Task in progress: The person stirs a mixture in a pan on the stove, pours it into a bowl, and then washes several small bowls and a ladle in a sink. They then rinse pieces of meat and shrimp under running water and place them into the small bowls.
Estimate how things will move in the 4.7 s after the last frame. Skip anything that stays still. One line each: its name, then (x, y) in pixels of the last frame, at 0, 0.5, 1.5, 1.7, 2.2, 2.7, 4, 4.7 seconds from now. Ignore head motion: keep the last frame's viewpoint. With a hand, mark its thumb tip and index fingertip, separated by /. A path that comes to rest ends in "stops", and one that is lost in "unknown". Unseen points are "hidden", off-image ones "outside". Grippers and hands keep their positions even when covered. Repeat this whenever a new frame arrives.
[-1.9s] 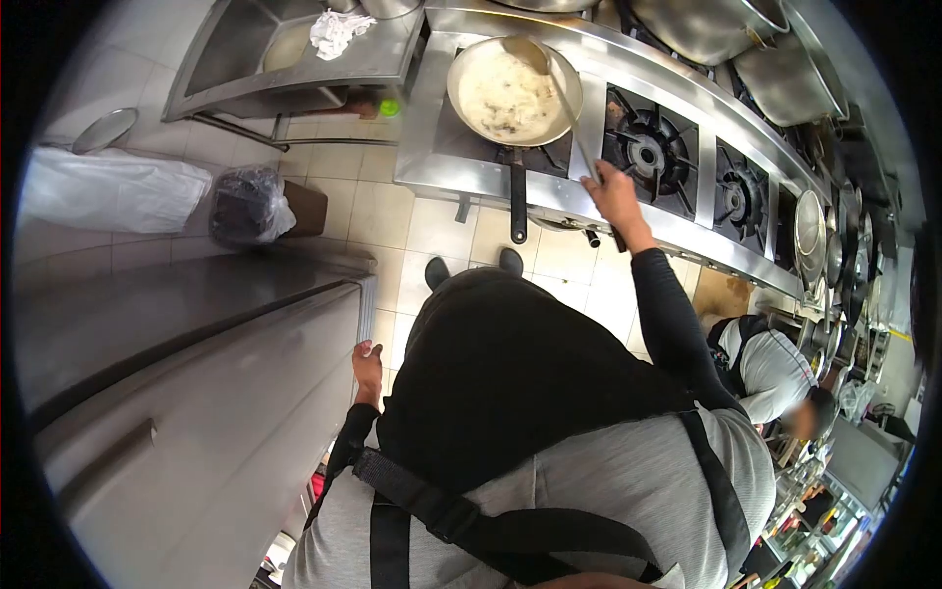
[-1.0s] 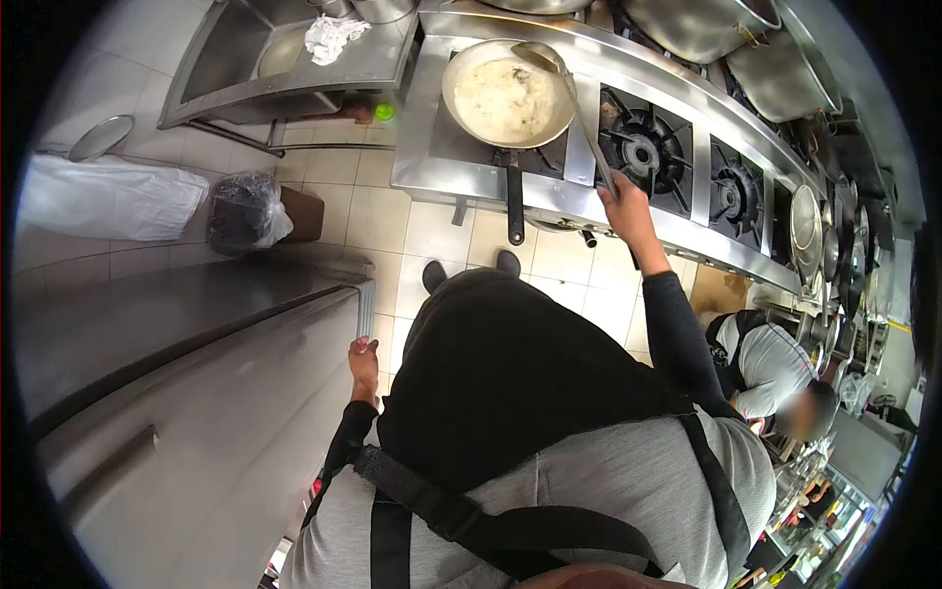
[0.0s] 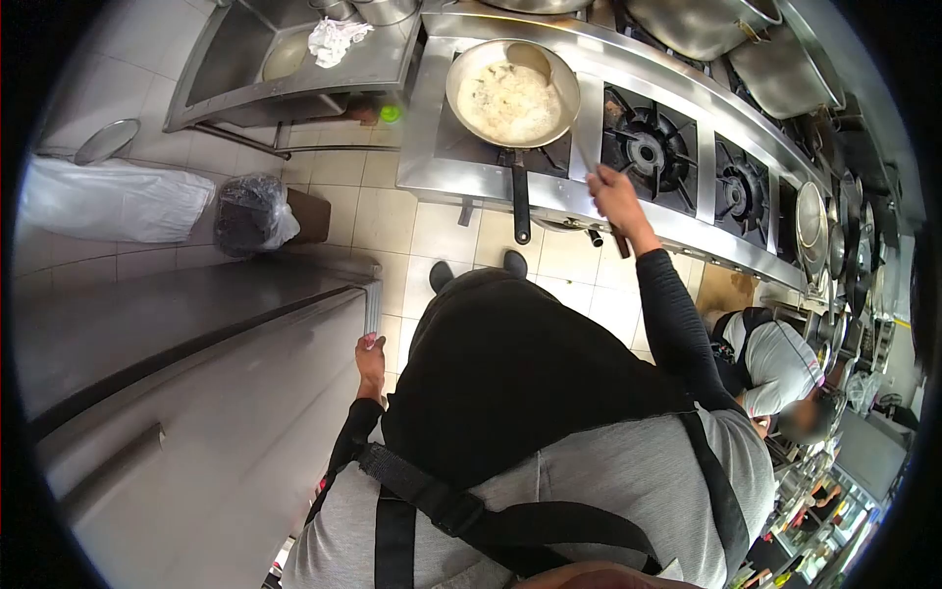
long metal ladle: (570, 122) (581, 136) (587, 140) (594, 124) (559, 157) (604, 128) (586, 127) (595, 132)
left hand: (381, 339)/(374, 336) (383, 349)/(376, 344) (380, 348)/(374, 344) (382, 348)/(375, 342) (382, 345)/(377, 343) (384, 341)/(380, 338) (526, 192)/(528, 208) (512, 193)/(508, 212)
right hand: (590, 178)/(591, 176) (605, 195)/(602, 193) (604, 192)/(603, 195) (607, 182)/(608, 177) (594, 193)/(580, 192) (617, 194)/(615, 184) (599, 178)/(604, 159) (622, 200)/(624, 183)

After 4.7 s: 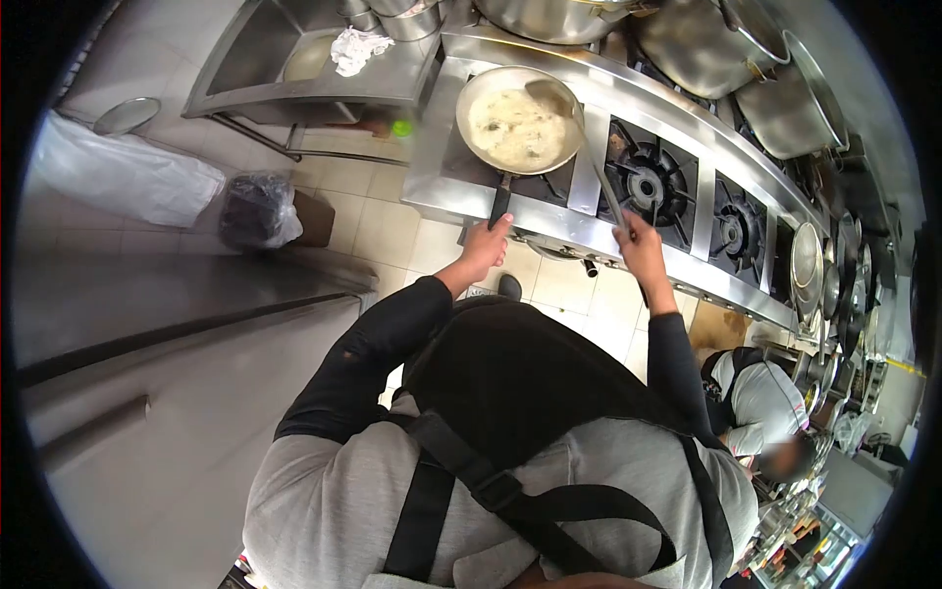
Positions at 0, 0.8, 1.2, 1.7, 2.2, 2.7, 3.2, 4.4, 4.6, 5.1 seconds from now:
long metal ladle: (595, 163) (596, 166) (573, 196) (571, 182) (557, 214) (583, 154) (552, 188) (561, 197) (596, 175) (554, 187)
left hand: (510, 217)/(504, 235) (363, 349)/(365, 352) (387, 320)/(387, 318) (413, 297)/(407, 295) (378, 325)/(378, 328) (381, 312)/(384, 315) (380, 325)/(379, 325) stops
right hand: (616, 231)/(619, 214) (609, 224)/(606, 212) (590, 234)/(594, 226) (589, 247)/(594, 229) (582, 284)/(589, 257) (598, 215)/(606, 213) (575, 223)/(565, 225) (594, 255)/(597, 232) (613, 236)/(618, 224) (576, 219)/(566, 223)

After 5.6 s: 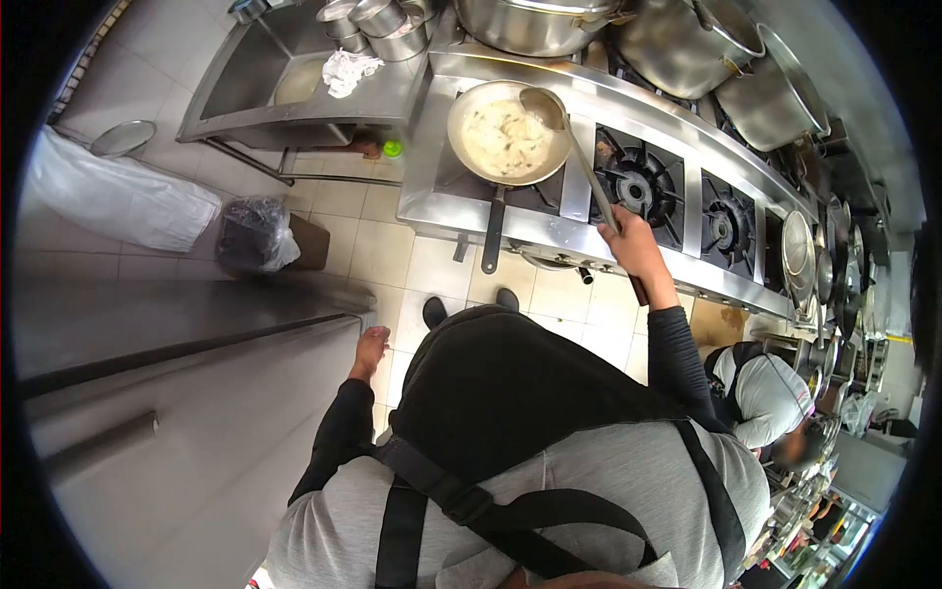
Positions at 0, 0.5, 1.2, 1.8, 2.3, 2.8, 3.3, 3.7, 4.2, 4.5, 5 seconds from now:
long metal ladle: (587, 171) (566, 196) (547, 186) (593, 175) (549, 163) (576, 201) (556, 196) (579, 186) (535, 160) (529, 202) (531, 173)
left hand: (387, 331)/(387, 332) (387, 338)/(387, 338) (389, 332)/(389, 334) (386, 333)/(389, 334) (390, 335)/(389, 336) (399, 335)/(400, 336) (492, 240)/(502, 252) (476, 228)/(469, 246) (457, 227)/(462, 242) (449, 224)/(458, 241) (467, 213)/(478, 227)
right hand: (602, 229)/(607, 214) (590, 226)/(579, 228) (562, 225)/(558, 224) (604, 233)/(603, 228) (563, 213)/(570, 195) (606, 253)/(606, 232) (580, 222)/(570, 227) (588, 243)/(592, 236) (546, 219)/(554, 202) (562, 265)/(564, 241) (543, 218)/(538, 219)

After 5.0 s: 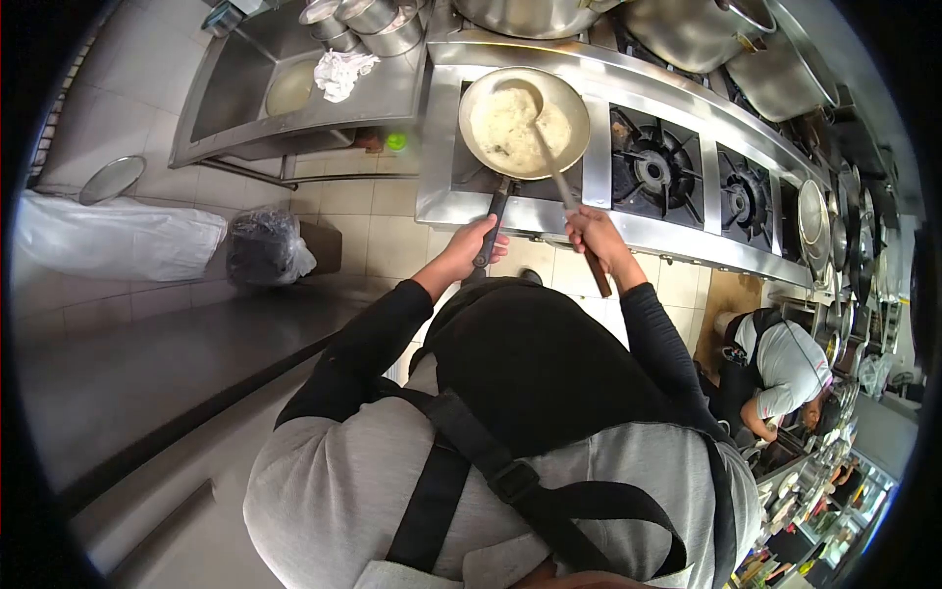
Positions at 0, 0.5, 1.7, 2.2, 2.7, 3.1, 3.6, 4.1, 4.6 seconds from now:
metal pan with black handle: (524, 124) (526, 123) (526, 124) (525, 125) (525, 125) (525, 125) (538, 129) (684, 270) (660, 539)
long metal ladle: (555, 169) (584, 175) (601, 162) (572, 202) (614, 177) (592, 165) (588, 212) (636, 369) outside
left hand: (492, 215)/(503, 227) (503, 227)/(496, 239) (500, 226)/(504, 240) (448, 237)/(459, 245) (415, 259)/(423, 268) (464, 231)/(475, 238) (505, 240)/(494, 239) (564, 324)/(559, 312) (577, 516)/(580, 509)
right hand: (572, 215)/(566, 216) (604, 260)/(607, 239) (614, 215)/(617, 203) (592, 242)/(585, 245) (622, 231)/(616, 222) (597, 217)/(611, 204) (592, 276)/(591, 266) (608, 416)/(604, 410) outside

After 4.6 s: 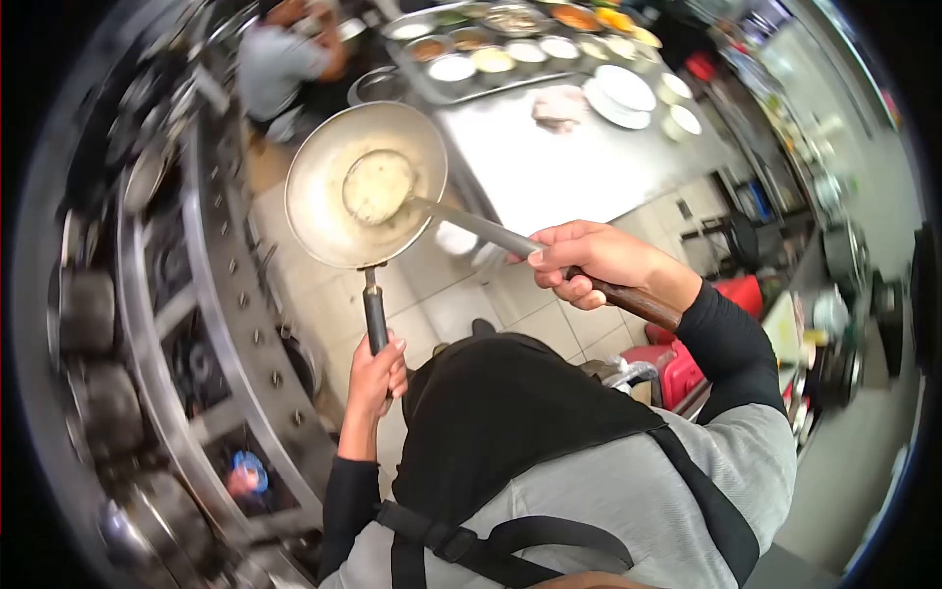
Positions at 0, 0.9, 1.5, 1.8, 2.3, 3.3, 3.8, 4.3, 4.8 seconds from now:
metal pan with black handle: (365, 184) (650, 100) (640, 93) (646, 75) (662, 56) (655, 42) (656, 38) (661, 41) (624, 70)
long metal ladle: (486, 230) (722, 134) (714, 120) (713, 124) (713, 110) (698, 92) (693, 104) (714, 141) (673, 123)
left hand: (398, 344)/(389, 346) (611, 207)/(598, 203) (645, 205)/(635, 204) (643, 176)/(634, 175) (645, 138)/(636, 135) (625, 118)/(616, 115) (621, 115)/(608, 110) (626, 106)/(607, 91) (622, 200)/(609, 203)
right hand: (530, 271)/(542, 275) (760, 172)/(741, 171) (733, 142)/(725, 143) (727, 157)/(722, 157) (732, 154)/(726, 139) (716, 131)/(712, 113) (716, 153)/(713, 132) (738, 191)/(738, 168) (708, 203)/(695, 204)

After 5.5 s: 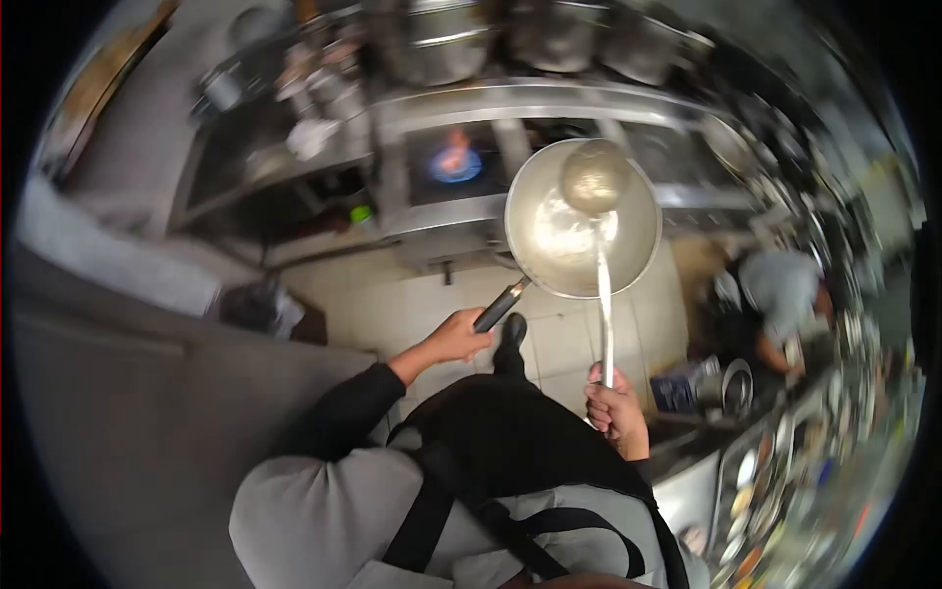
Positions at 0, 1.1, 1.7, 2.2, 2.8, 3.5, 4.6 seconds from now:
metal pan with black handle: (583, 218) (260, 160) (252, 153) stops
long metal ladle: (605, 302) (350, 73) (259, 101) (248, 101) (236, 112) stops
left hand: (493, 338)/(489, 333) (256, 161)/(254, 164) (217, 116)/(216, 120) (251, 88)/(259, 88) (260, 98)/(259, 107) stops
right hand: (587, 391)/(592, 380) (359, 114)/(359, 110) (269, 113)/(273, 114) (242, 117)/(244, 116) (227, 129)/(230, 129) (228, 131)/(231, 132) (235, 135)/(238, 135)

